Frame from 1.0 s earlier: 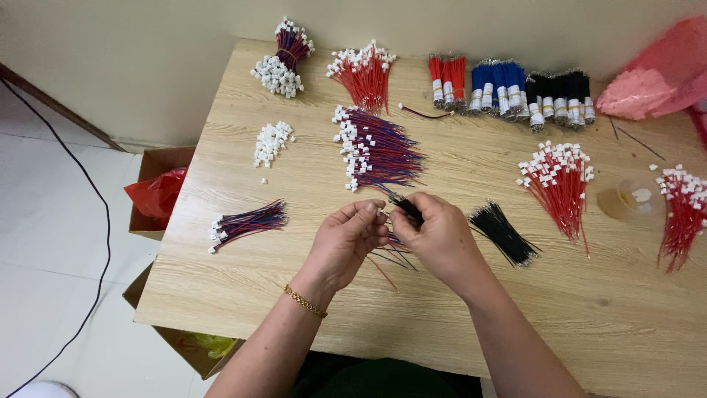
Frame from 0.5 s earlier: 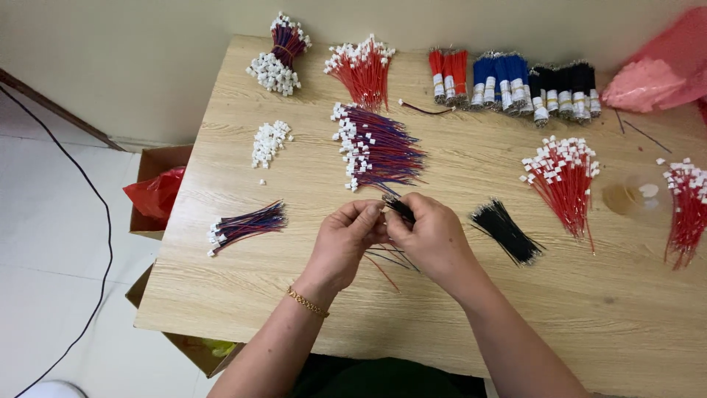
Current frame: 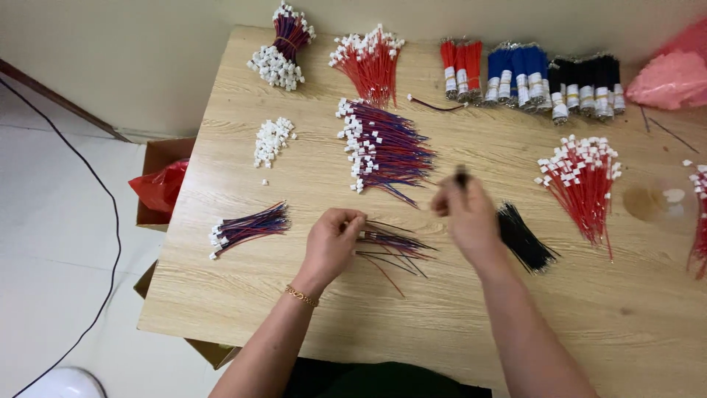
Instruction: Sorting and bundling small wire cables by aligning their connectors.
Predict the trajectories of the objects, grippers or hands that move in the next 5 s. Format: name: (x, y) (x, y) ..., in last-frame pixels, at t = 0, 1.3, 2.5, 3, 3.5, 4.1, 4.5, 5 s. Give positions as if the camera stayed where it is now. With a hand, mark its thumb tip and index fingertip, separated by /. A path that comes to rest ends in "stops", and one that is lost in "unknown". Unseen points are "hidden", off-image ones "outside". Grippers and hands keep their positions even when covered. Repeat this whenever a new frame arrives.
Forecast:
handful of black wires: (462, 180) (416, 208) (404, 220) (402, 221) (404, 220) (400, 219) (396, 220) (451, 178)
red and blue cable with white connector: hidden (391, 205) (382, 227) (380, 227) (380, 228) (379, 230) (381, 233) (403, 226)
left hand: (363, 219)/(363, 217) (385, 209)/(385, 199) (367, 215)/(377, 205) (364, 215)/(373, 205) (365, 217)/(370, 204) (367, 220)/(371, 206) (368, 221)/(371, 211) (355, 189)/(349, 178)
right hand: (450, 180)/(440, 188) (395, 211)/(394, 203) (389, 229)/(398, 224) (386, 227)/(393, 221) (384, 236)/(393, 233) (386, 233)/(394, 232) (379, 216)/(381, 222) (440, 174)/(426, 186)

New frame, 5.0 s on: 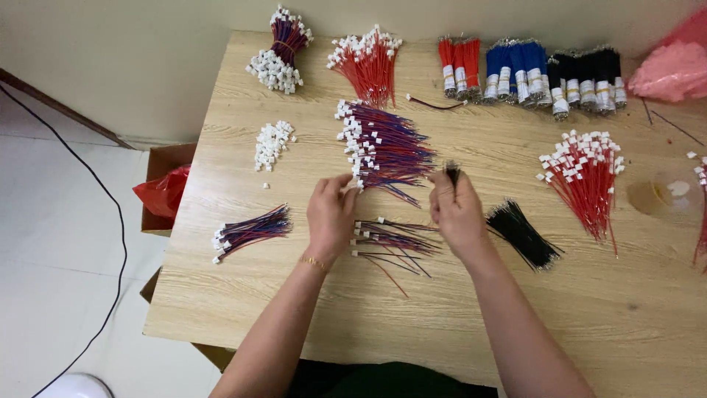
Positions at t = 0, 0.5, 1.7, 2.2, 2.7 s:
handful of black wires: (452, 176) (427, 191) (399, 228) (397, 225) (396, 223)
red and blue cable with white connector: hidden (381, 180) (376, 226) stops
left hand: (356, 189)/(350, 178) (350, 175)/(352, 168) (362, 223)/(368, 208) stops
right hand: (441, 172)/(426, 184) (405, 188)/(407, 192) (384, 236)/(391, 227) (382, 233)/(389, 231) (384, 229)/(393, 232)

